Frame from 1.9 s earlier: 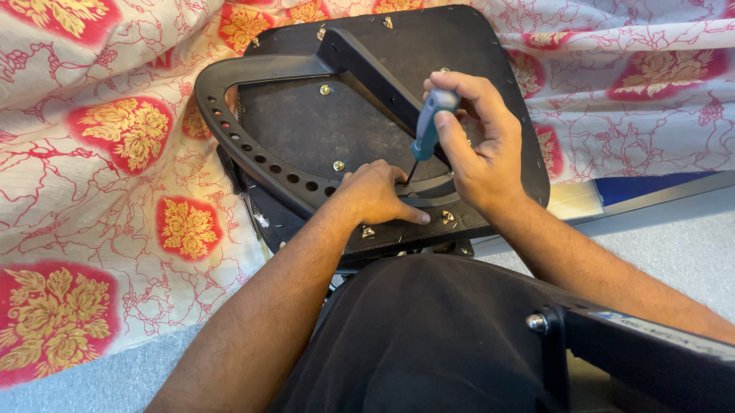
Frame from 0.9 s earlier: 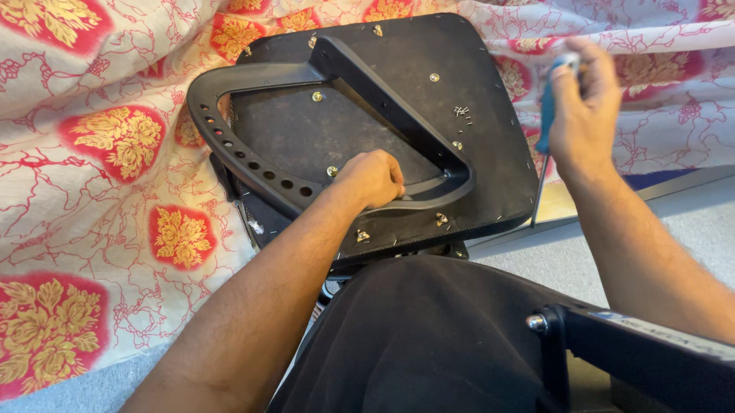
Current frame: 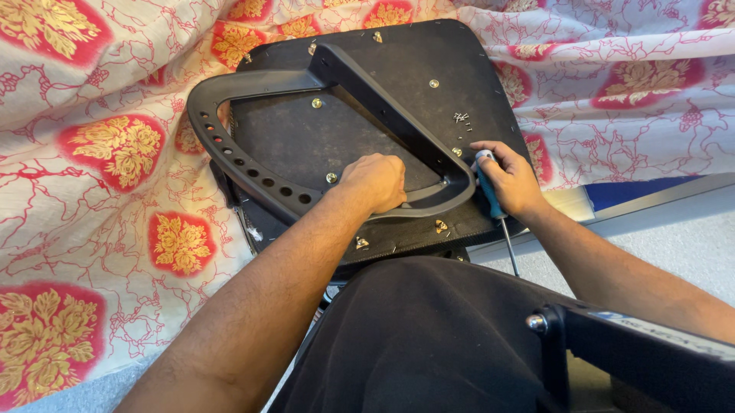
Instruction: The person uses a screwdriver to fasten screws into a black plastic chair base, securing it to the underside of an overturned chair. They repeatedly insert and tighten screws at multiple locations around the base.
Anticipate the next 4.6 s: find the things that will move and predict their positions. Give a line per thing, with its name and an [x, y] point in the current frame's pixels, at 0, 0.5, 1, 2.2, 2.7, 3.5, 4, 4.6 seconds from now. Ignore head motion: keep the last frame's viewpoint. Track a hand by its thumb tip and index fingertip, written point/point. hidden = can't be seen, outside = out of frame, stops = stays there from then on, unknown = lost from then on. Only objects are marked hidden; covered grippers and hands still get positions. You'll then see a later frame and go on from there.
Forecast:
teal and grey screwdriver: [495, 206] [497, 206] [496, 205] [504, 207] [501, 209] [524, 190] [519, 192] [518, 188]
black plastic chair armrest: [327, 142] [327, 142] [327, 142] [323, 137] [315, 142] [316, 161] [316, 161] [309, 165]
left hand: [401, 200]/[395, 190] [406, 199]/[398, 195] [395, 192]/[400, 192] [452, 142]/[443, 151] [452, 159]/[443, 165] [443, 194]/[418, 191] [436, 201]/[415, 195] [425, 236]/[387, 202]
right hand: [481, 158]/[471, 149] [484, 156]/[474, 147] [485, 157]/[475, 148] [460, 158]/[457, 148] [463, 159]/[466, 160] [466, 164]/[457, 156] [470, 157]/[462, 149] [473, 152]/[466, 144]

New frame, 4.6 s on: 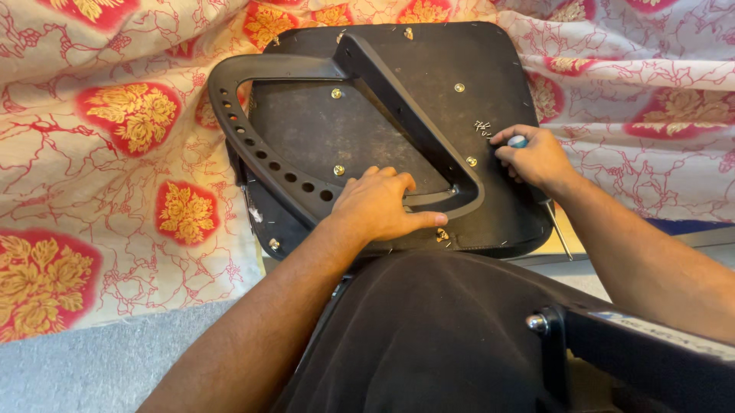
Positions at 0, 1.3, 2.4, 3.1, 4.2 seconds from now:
teal and grey screwdriver: [542, 195] [517, 167] [505, 157] [514, 156] [517, 152]
black plastic chair armrest: [339, 142] [340, 133] [338, 132] [341, 126] [345, 130]
left hand: [443, 226]/[409, 190] [452, 250]/[443, 193] [454, 249]/[442, 191] [504, 187]/[497, 162] [514, 181]/[525, 162]
right hand: [501, 154]/[495, 145] [565, 114]/[551, 145] [572, 103]/[528, 149] [565, 104]/[532, 132] [550, 112]/[527, 122]

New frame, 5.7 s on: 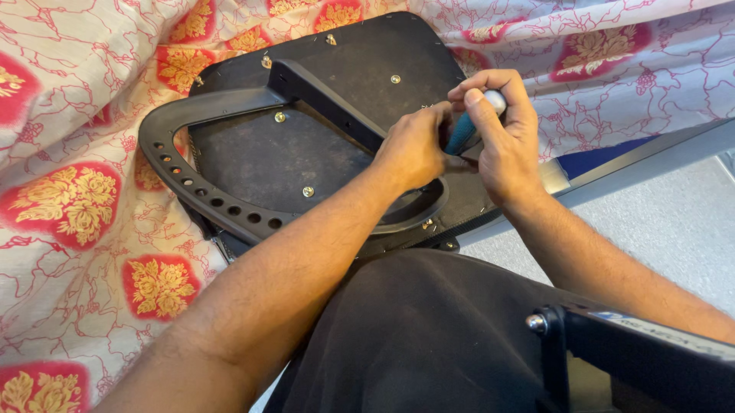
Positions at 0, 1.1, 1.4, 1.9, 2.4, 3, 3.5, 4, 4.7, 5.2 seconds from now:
teal and grey screwdriver: [463, 134] [468, 137] [480, 138] [487, 131] [482, 130] [473, 127] [466, 130] [468, 136] [525, 99] [533, 84]
small dark screw: hidden hidden hidden hidden hidden hidden [420, 186] [419, 186] [427, 156] [432, 134]
left hand: [468, 170]/[454, 124] [466, 163]/[467, 139] [470, 169]/[460, 148] [468, 162]/[470, 138] [480, 155]/[485, 134] [477, 157]/[466, 137] [401, 190]/[408, 179] [414, 194]/[414, 185] [414, 191]/[415, 184] [432, 141]/[431, 132]
right hand: [472, 97]/[470, 90] [488, 100]/[492, 80] [495, 124]/[520, 85] [514, 116]/[530, 83] [501, 107]/[508, 78] [490, 115]/[494, 81] [487, 112]/[501, 73] [487, 120]/[497, 77] [574, 71]/[604, 38] [593, 51]/[625, 28]

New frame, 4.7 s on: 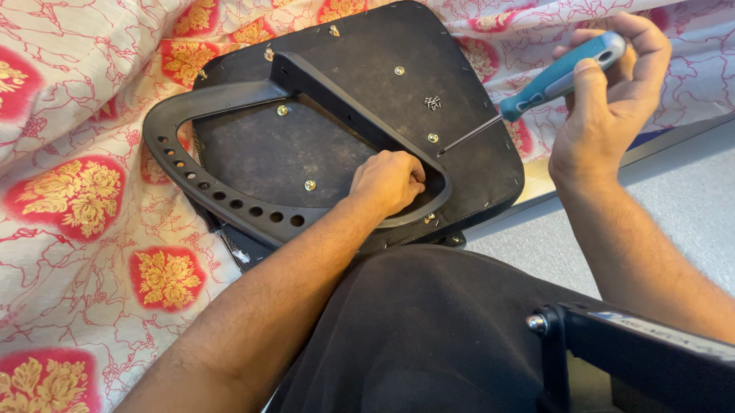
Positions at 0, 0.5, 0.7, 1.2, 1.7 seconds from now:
teal and grey screwdriver: [534, 94] [542, 79] [561, 68] [551, 105] [486, 117]
small dark screw: [433, 152] [439, 130] hidden hidden hidden
left hand: [420, 188]/[421, 181] [439, 137]/[437, 128] [427, 126]/[422, 116] [419, 108]/[418, 104] [375, 114]/[372, 103]
right hand: [585, 64]/[617, 30] [605, 44]/[639, 20] [623, 43]/[665, 14] [605, 81]/[644, 48] [545, 111]/[551, 111]

